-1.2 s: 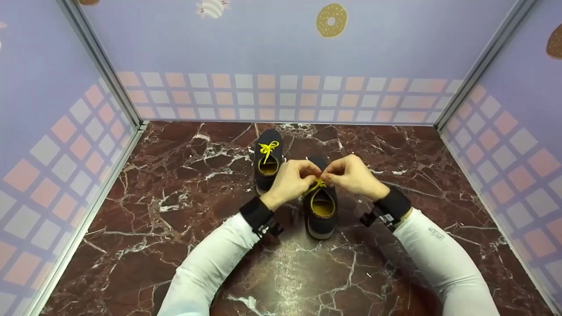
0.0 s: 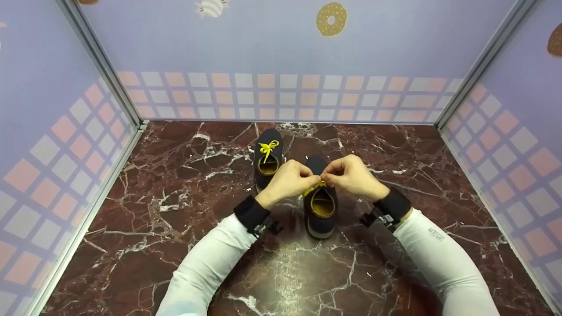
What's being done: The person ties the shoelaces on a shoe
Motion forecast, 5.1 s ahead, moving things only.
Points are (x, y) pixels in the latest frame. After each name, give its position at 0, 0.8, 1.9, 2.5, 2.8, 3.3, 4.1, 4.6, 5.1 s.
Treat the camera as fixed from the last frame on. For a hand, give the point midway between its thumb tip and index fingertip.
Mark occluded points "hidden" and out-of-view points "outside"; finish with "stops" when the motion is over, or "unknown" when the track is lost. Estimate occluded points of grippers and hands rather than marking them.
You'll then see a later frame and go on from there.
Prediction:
yellow shoelace: (321, 183) (332, 190) (324, 183) (324, 181) (322, 180) (323, 180) (320, 178) (322, 181) (323, 183)
left hand: (310, 181) (328, 187) (321, 174) (318, 174) (316, 174) (317, 175) (316, 174) (317, 178) (317, 180)

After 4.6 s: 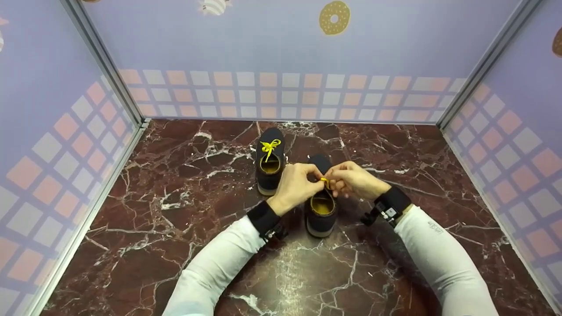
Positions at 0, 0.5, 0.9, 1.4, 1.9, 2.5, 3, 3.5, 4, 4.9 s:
dark sneaker with yellow lining: (321, 197) (321, 197) (321, 197) (321, 197) (321, 197) (321, 197) (321, 197) (321, 197) (318, 192) (312, 171)
yellow shoelace: (324, 180) (326, 181) (329, 184) (332, 187) (329, 182) (322, 179) (323, 178) (322, 178) (313, 162) (313, 162)
left hand: (319, 177) (319, 180) (320, 181) (321, 180) (317, 180) (309, 180) (306, 181) (308, 179) (303, 175) (302, 161)
right hand: (323, 176) (321, 177) (324, 177) (324, 179) (325, 176) (328, 179) (331, 183) (331, 181) (331, 177) (316, 157)

